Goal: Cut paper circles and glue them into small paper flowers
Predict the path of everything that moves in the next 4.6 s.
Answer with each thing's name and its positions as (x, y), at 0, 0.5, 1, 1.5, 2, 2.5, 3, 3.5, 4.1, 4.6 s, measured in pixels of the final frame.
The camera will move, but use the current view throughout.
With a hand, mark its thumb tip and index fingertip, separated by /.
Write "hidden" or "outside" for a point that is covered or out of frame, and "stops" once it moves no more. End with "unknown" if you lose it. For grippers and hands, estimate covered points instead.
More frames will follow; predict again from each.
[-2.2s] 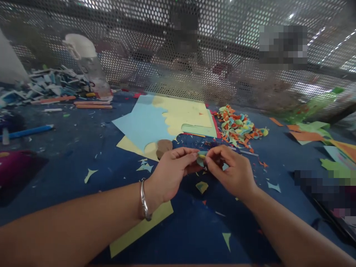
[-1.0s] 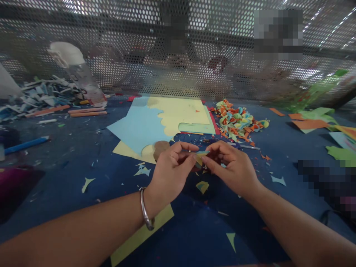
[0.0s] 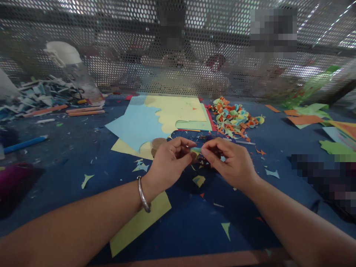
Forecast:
small folded blue and yellow paper flower piece: (196, 152) (194, 140) (186, 136) (184, 134) (186, 134) (188, 135) stops
dark blue hot glue gun: (207, 137) (207, 137) (226, 141) (234, 131) (236, 132) (236, 137) (237, 138) stops
left hand: (197, 154)/(195, 147) (192, 148)/(194, 142) (186, 141)/(187, 135) (184, 140)/(184, 133) (183, 140)/(185, 133) (184, 143)/(187, 135) (185, 143)/(188, 135) (185, 144)/(188, 136) (185, 143)/(184, 132) (185, 142)/(184, 137)
right hand: (204, 151)/(203, 154) (225, 140)/(229, 144) (223, 150)/(235, 150) (225, 139)/(228, 143) (227, 147)/(234, 160) (224, 152)/(230, 160) (224, 152)/(228, 159) (223, 151)/(227, 157) stops

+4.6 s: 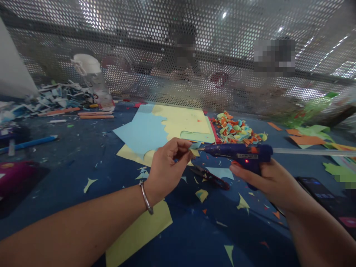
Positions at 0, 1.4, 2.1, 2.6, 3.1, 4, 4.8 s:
small folded blue and yellow paper flower piece: (195, 148) (203, 171) (204, 173) (205, 177) (206, 176) (205, 176) (203, 171)
dark blue hot glue gun: (246, 154) (229, 165) stops
black smartphone: (328, 203) (328, 203) (328, 203) (328, 203) (335, 208) (266, 245) (289, 252)
left hand: (192, 154)/(191, 149) (206, 177)/(203, 169) (204, 175)/(206, 170) (204, 178)/(203, 175) (206, 179)/(204, 177) (205, 176)/(203, 174) (202, 171)/(199, 170)
right hand: (230, 167)/(231, 170) (210, 175)/(206, 171) (208, 180)/(205, 174) (259, 198)/(256, 187) (326, 212)/(348, 206) (261, 253)/(262, 219) (279, 254)/(283, 222)

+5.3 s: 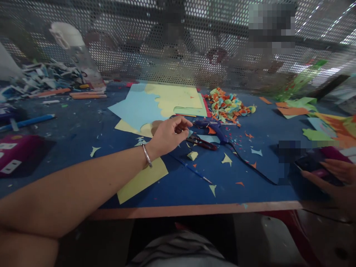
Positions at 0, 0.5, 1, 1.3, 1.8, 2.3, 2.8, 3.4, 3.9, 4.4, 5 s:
small folded blue and yellow paper flower piece: (190, 133) (194, 135) (193, 132) (195, 131) (194, 132) (196, 133) (199, 132) (197, 135) (195, 133) (188, 124) (184, 118)
black smartphone: (274, 173) (298, 161) stops
left hand: (189, 133)/(191, 129) (194, 138)/(198, 128) (192, 135)/(194, 120) (193, 127)/(191, 125) (195, 127)/(191, 129) (197, 130)/(194, 131) (198, 131)/(198, 129) (197, 136)/(195, 132) (196, 136)/(192, 135) (185, 124)/(181, 121) (181, 118)/(177, 118)

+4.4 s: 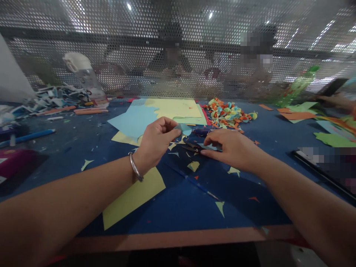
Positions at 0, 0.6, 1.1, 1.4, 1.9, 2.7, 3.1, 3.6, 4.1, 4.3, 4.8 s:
small folded blue and yellow paper flower piece: (185, 131) (181, 125) (175, 121) (179, 125) (184, 133) stops
dark blue hot glue gun: (211, 133) (216, 133) (220, 127) (226, 116) (223, 115) (219, 123) (218, 125) (217, 127) (217, 127) (218, 126) (222, 123)
left hand: (182, 131)/(177, 128) (178, 125)/(174, 125) (173, 120)/(170, 121) (176, 125)/(174, 125) (182, 133)/(180, 130) (180, 134)/(181, 134) (179, 134)/(180, 135) (179, 134)/(181, 135) (180, 135)/(181, 135) (180, 136)/(181, 136) (181, 131)/(180, 133)
right hand: (204, 150)/(206, 147) (215, 139)/(224, 139) (216, 136)/(224, 133) (221, 125)/(229, 127) (221, 127)/(228, 134) (215, 135)/(229, 140) (216, 137)/(228, 142) (215, 139)/(228, 143) (215, 137)/(229, 142) (216, 136)/(228, 142) (216, 133)/(227, 139)

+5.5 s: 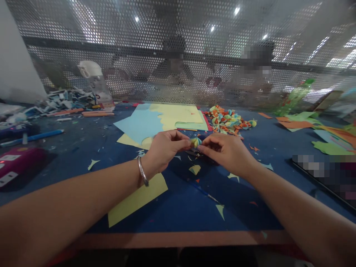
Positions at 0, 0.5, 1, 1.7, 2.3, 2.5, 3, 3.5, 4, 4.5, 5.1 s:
small folded blue and yellow paper flower piece: (196, 143) (197, 145) (200, 144) (207, 149) (204, 164) stops
small dark scissors: (204, 156) (204, 156) (204, 156) (204, 156) (204, 156) (204, 156) (204, 155) (202, 151) (203, 141) (193, 146) (201, 136)
yellow rectangular paper strip: (137, 198) (137, 198) (137, 198) (137, 198) (137, 198) (137, 198) (136, 195) (133, 196) (155, 171) (176, 178) (187, 164)
small yellow fan-shaped paper petal: (195, 170) (195, 170) (195, 170) (197, 168) (194, 156) (190, 160) (190, 160) (190, 160) (190, 160) hidden hidden
left hand: (194, 143)/(189, 143) (197, 147)/(191, 145) (198, 148)/(190, 143) (198, 175)/(198, 169) (192, 156)/(191, 158) (186, 152)/(183, 155) (158, 181)/(154, 166) (154, 189)/(163, 179) (168, 165)/(173, 146) (190, 168)/(184, 143) (199, 147)/(197, 148)
right hand: (199, 148)/(203, 151) (201, 149)/(201, 153) (201, 146)/(204, 151) (209, 147)/(213, 151) (206, 154)/(215, 160) (209, 152)/(214, 158) (208, 157)/(211, 159) (208, 157)/(212, 156) (209, 148)/(213, 144) (191, 155)/(194, 146) (195, 148)/(205, 155)

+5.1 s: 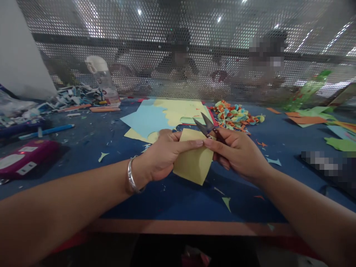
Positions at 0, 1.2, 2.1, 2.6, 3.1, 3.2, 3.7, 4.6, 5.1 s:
small dark scissors: (209, 129) (208, 131) (207, 134) (207, 135) (207, 137) (207, 137) (207, 138) stops
yellow rectangular paper strip: (194, 156) (184, 148) (186, 148) (184, 151) (184, 157) (184, 158) (184, 160) (185, 163) (184, 164)
left hand: (207, 140)/(204, 142) (199, 136)/(197, 135) (201, 138)/(197, 137) (200, 138)/(198, 138) (202, 141)/(200, 141) (202, 141)/(200, 142) (203, 144)/(201, 146) (205, 146)/(201, 149) (204, 147)/(201, 149)
right hand: (203, 141)/(212, 149) (214, 138)/(213, 139) (213, 140)/(213, 143) (213, 140)/(213, 146) (212, 141)/(213, 147) (212, 141)/(213, 147) (211, 142)/(212, 148) (210, 144)/(211, 149) (209, 144)/(210, 149)

